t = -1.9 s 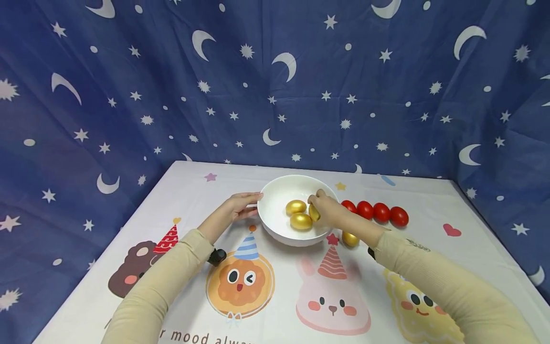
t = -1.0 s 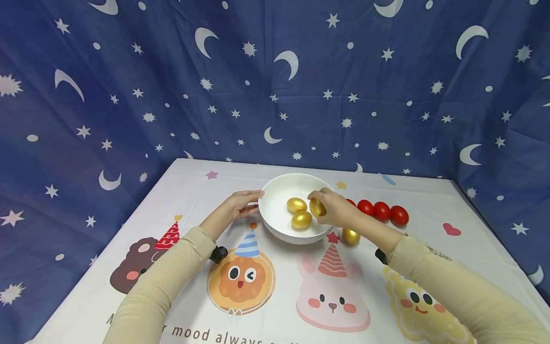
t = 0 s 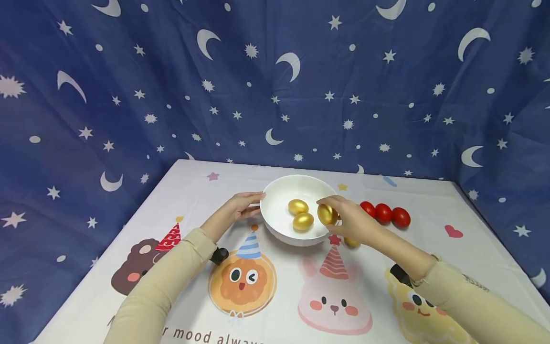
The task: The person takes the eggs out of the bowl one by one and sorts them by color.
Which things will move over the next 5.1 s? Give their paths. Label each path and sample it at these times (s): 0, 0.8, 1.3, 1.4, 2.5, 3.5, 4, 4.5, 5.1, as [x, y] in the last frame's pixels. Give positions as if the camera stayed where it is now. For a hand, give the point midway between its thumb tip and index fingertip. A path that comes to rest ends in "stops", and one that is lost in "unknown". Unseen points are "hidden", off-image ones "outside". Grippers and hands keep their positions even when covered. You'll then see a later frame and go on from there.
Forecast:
golden egg: [327, 214] [346, 224] [361, 229] [362, 230] [377, 235] [371, 238] stops
right hand: [322, 217] [341, 227] [356, 232] [357, 232] [370, 236] [364, 238] [365, 233] [366, 224] [346, 222]

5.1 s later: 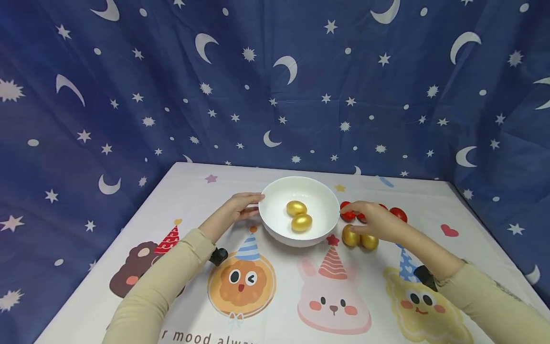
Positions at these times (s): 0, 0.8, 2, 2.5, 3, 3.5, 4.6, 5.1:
golden egg: [302, 223] [302, 223] [299, 223] [300, 229] [301, 229] [302, 224] [317, 217] [329, 210]
right hand: [343, 223] [312, 219] [298, 227] [298, 233] [298, 232] [299, 227] [310, 220] [321, 214]

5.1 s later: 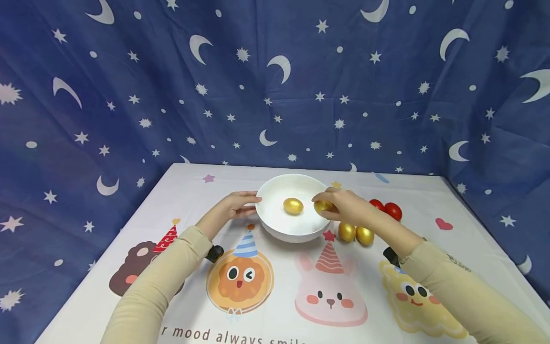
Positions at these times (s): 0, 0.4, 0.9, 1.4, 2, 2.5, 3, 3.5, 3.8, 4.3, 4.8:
golden egg: [324, 206] [334, 204] [346, 204] [360, 207] [374, 215] [383, 219] [383, 226] [383, 232] stops
right hand: [316, 210] [327, 205] [340, 206] [353, 206] [367, 211] [376, 214] [376, 221] stops

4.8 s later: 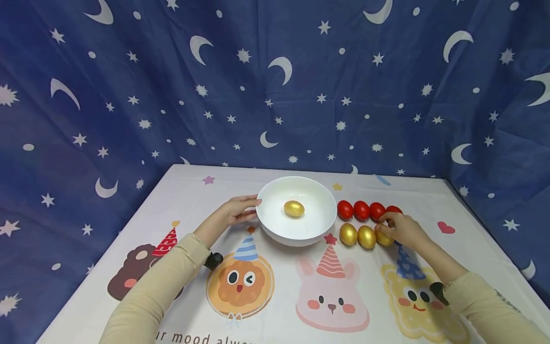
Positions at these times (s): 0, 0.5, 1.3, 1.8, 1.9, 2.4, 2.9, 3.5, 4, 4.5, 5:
right hand: [377, 227] [377, 226] [371, 224] [361, 216] [360, 214] [347, 209] [330, 205] [313, 200] [301, 195] [289, 191] [282, 196]

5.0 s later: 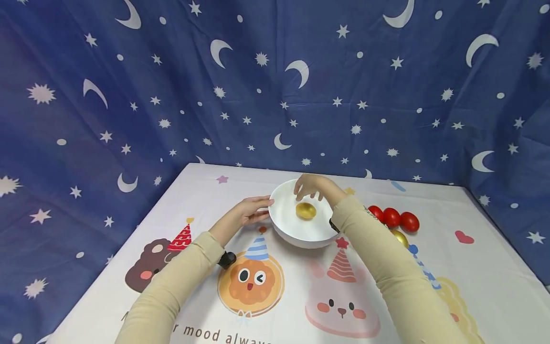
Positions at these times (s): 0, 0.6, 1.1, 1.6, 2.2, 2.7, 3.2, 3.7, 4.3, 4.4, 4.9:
golden egg: [306, 211] [307, 211] [308, 211] [309, 206] [310, 204] [310, 201] [310, 199] [308, 205] [313, 206] [313, 206] [317, 209]
right hand: [295, 197] [298, 208] [301, 208] [302, 204] [301, 201] [302, 195] [300, 196] [298, 201] [303, 203] [303, 203] [308, 205]

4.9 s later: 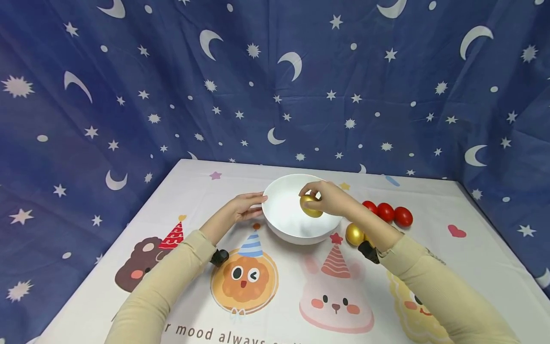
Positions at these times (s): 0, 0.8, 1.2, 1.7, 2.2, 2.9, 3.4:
golden egg: [311, 205] [334, 217] [356, 225] [385, 232] [403, 236] [415, 237] hidden
right hand: [303, 202] [326, 213] [347, 219] [374, 227] [392, 231] [404, 229] unknown

